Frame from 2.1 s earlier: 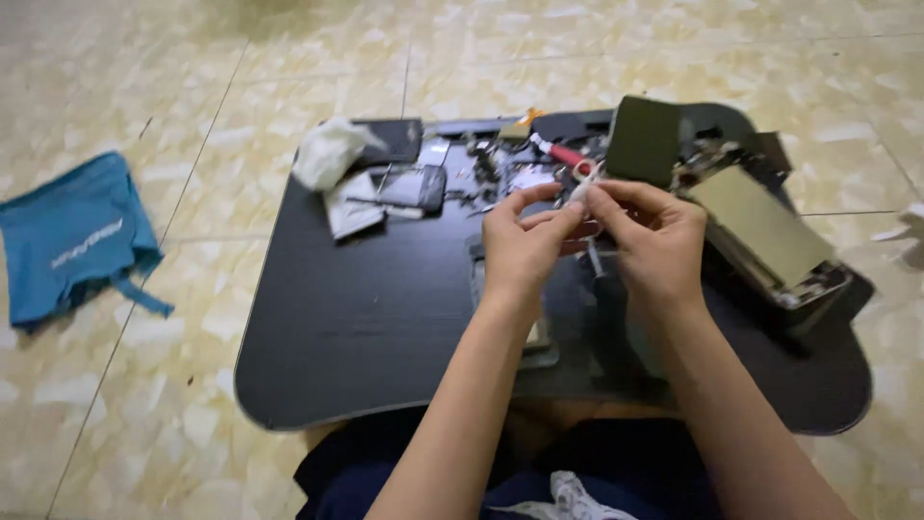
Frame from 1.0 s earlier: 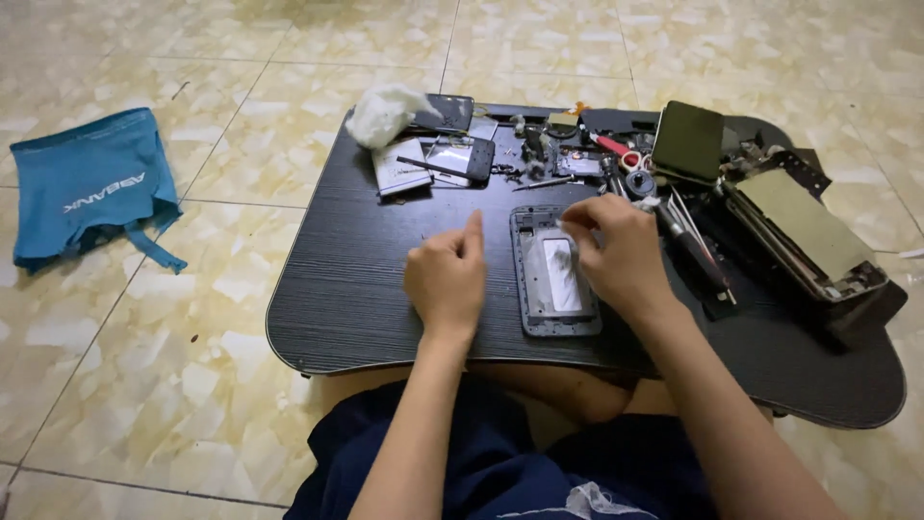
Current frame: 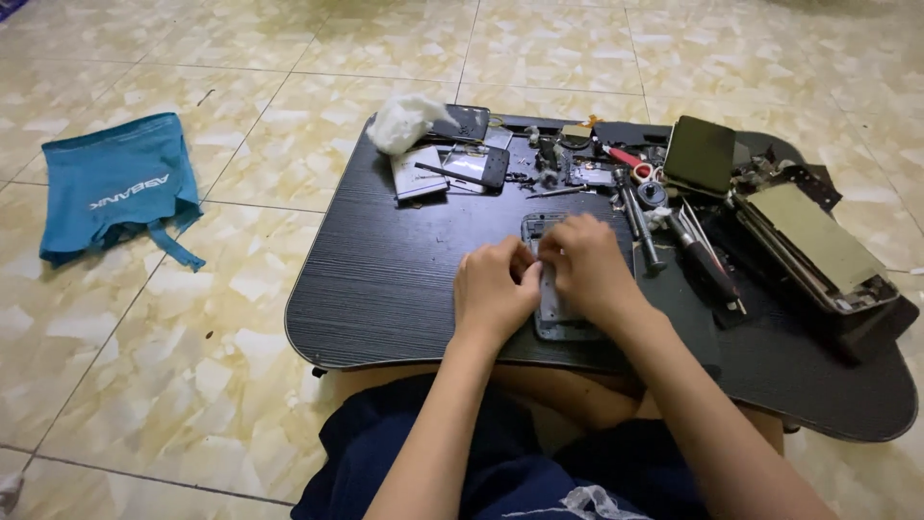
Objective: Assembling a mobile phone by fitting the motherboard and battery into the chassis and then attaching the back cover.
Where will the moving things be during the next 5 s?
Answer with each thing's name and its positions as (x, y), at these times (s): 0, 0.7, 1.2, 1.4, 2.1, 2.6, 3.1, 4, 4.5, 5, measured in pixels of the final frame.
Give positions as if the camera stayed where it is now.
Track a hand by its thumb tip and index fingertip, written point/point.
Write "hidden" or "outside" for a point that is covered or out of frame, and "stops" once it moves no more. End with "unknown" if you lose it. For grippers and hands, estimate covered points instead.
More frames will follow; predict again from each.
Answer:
small white tissue wad: hidden hidden hidden hidden hidden (608, 314) (578, 231) hidden hidden hidden
right hand: (542, 254)/(545, 257) (554, 268)/(553, 275) (551, 257)/(553, 259) (566, 308)/(561, 318) (594, 316)/(592, 331) (613, 313)/(612, 315) (584, 232)/(587, 230) (550, 215)/(546, 213) stops

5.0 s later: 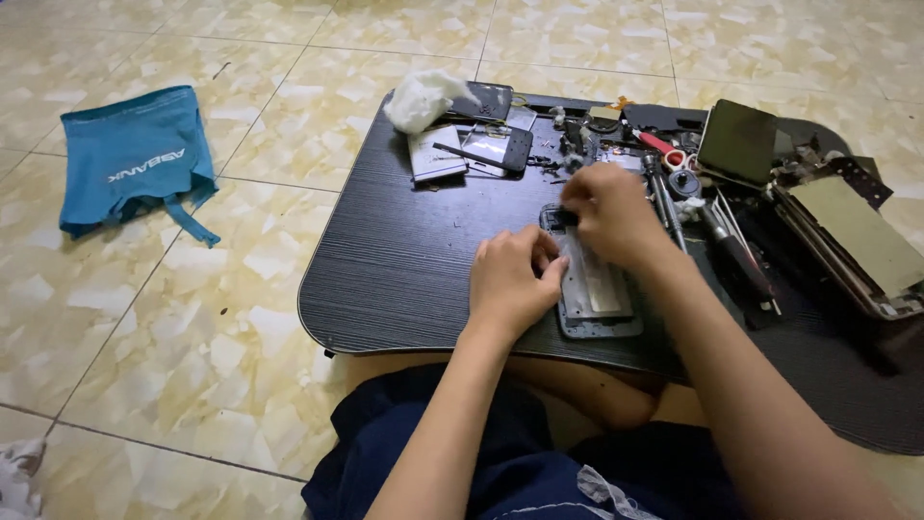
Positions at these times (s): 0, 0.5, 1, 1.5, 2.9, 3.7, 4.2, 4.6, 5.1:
left hand: (559, 269)/(553, 260) (557, 268)/(552, 260) (559, 268)/(552, 259) (556, 268)/(550, 260) (496, 262)/(524, 262) (503, 250)/(528, 246) (500, 250)/(523, 240) (502, 250)/(523, 239) (513, 255)/(528, 243)
right hand: (571, 207)/(568, 205) (563, 211)/(565, 211) (566, 213)/(568, 212) (593, 216)/(595, 215) (559, 255)/(557, 262) (574, 297)/(567, 306) (537, 231)/(543, 229) (563, 269)/(551, 273) (580, 253)/(578, 254)

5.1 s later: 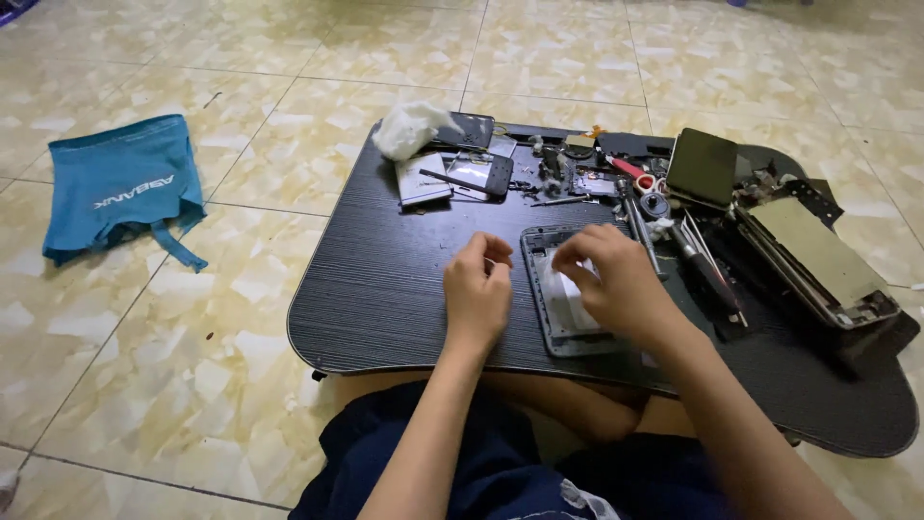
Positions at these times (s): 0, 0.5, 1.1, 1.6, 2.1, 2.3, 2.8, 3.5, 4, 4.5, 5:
small white tissue wad: hidden hidden (619, 294) (583, 251) hidden hidden hidden hidden hidden hidden hidden
left hand: (497, 271)/(511, 259) (503, 275)/(515, 258) (565, 304)/(548, 247) (556, 295)/(550, 253) (562, 296)/(552, 257) (563, 297)/(556, 259) (562, 295)/(555, 260) (546, 274)/(539, 256) (536, 268)/(539, 253) (534, 268)/(538, 252) (541, 274)/(540, 257)
right hand: (561, 269)/(559, 270) (549, 279)/(544, 285) (629, 304)/(626, 296) (592, 252)/(588, 251) (603, 300)/(596, 302) (604, 311)/(598, 314) (563, 321)/(559, 330) (604, 303)/(595, 308) (603, 308)/(596, 311) (553, 326)/(545, 333) (611, 313)/(611, 314)

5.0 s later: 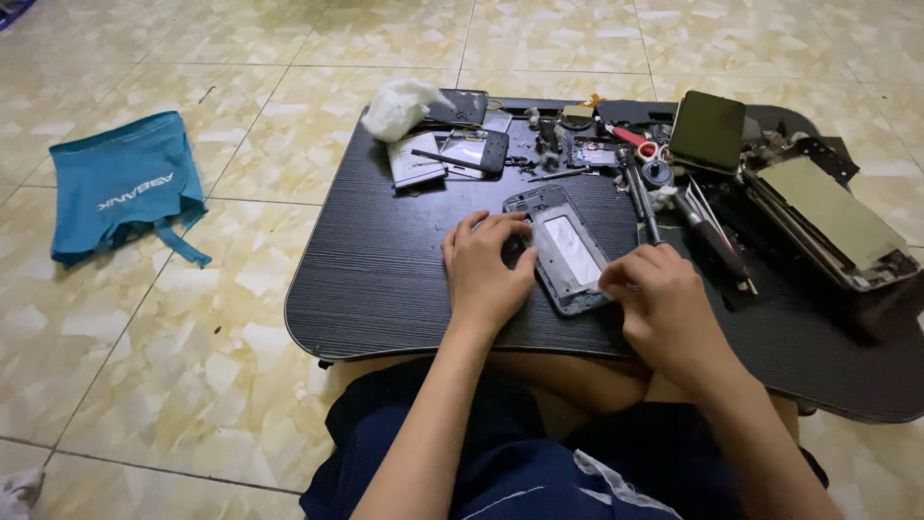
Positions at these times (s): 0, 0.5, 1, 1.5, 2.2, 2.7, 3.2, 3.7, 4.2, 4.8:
small white tissue wad: hidden hidden (620, 261) (607, 283) hidden hidden hidden hidden (633, 241) (660, 248)
left hand: (534, 254)/(533, 236) (534, 254)/(533, 236) (534, 255)/(532, 237) (535, 256)/(532, 237) (535, 255)/(531, 239) (535, 258)/(532, 238) (535, 258)/(532, 239) (535, 257)/(532, 239) (521, 223)/(518, 225) (595, 244)/(505, 206)
right hand: (607, 289)/(607, 291) (596, 301)/(586, 307) (629, 272)/(623, 263) (617, 277)/(608, 281) (561, 270)/(555, 280) (543, 221)/(543, 222) (542, 219)/(540, 221) (579, 231)/(579, 233) (640, 256)/(634, 245) (670, 244)/(670, 234)

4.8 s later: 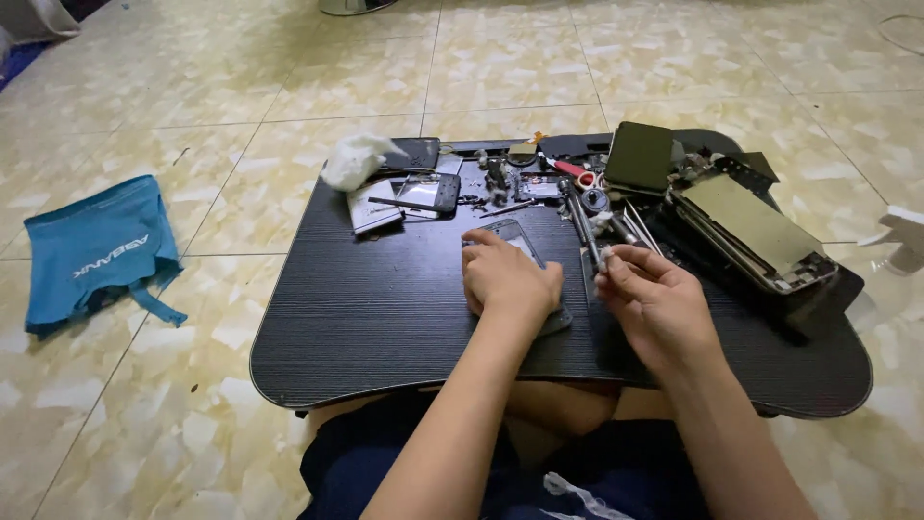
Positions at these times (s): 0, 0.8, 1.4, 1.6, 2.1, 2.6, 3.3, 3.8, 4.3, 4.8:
silver-blue phone back cover: (520, 277) (503, 267) (504, 254) (503, 255) (514, 258) (515, 258) (518, 267) (472, 242) (501, 252) (507, 252)
small white tissue wad: (603, 263) (520, 260) (497, 266) (498, 265) (495, 248) (492, 232) (502, 215) (451, 288) (469, 265) (486, 244)
left hand: (549, 263)/(462, 234) (463, 241)/(493, 240) (456, 229)/(503, 209) (453, 232)/(504, 215) (474, 240)/(517, 227) (466, 224)/(517, 224) (474, 220)/(519, 234) (434, 225)/(481, 204) (452, 226)/(497, 227) (459, 221)/(504, 229)
right hand: (612, 259)/(612, 249) (522, 255)/(513, 255) (505, 304)/(493, 263) (502, 312)/(494, 266) (496, 298)/(497, 247) (510, 272)/(490, 232) (516, 253)/(501, 216) (482, 338)/(449, 295) (517, 233)/(501, 202) (529, 240)/(520, 206)

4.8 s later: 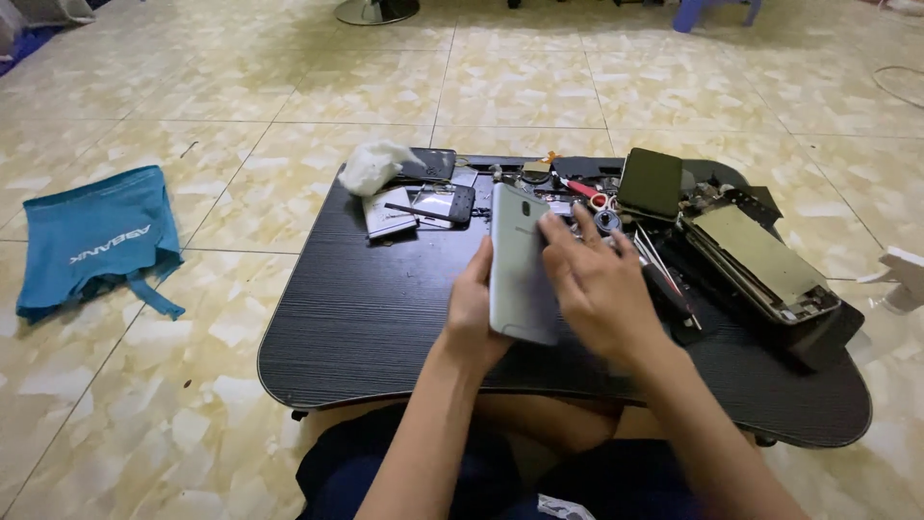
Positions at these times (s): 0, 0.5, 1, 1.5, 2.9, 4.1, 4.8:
silver-blue phone back cover: (524, 264) (505, 259) (503, 258) (480, 250) (509, 267) (471, 252) (472, 248)
small white tissue wad: (506, 255) (520, 237) (514, 250) (507, 263) (511, 204) (487, 270) (466, 258)
left hand: (477, 230)/(522, 242) (456, 221)/(508, 231) (453, 221)/(506, 231) (441, 237)/(486, 212) (464, 237)/(505, 246) (422, 229)/(479, 219) (431, 236)/(467, 215)
right hand: (547, 254)/(538, 220) (525, 278)/(513, 240) (530, 259)/(513, 228) (519, 311)/(503, 270) (518, 244)/(503, 205) (507, 318)/(480, 275) (482, 305)/(460, 264)

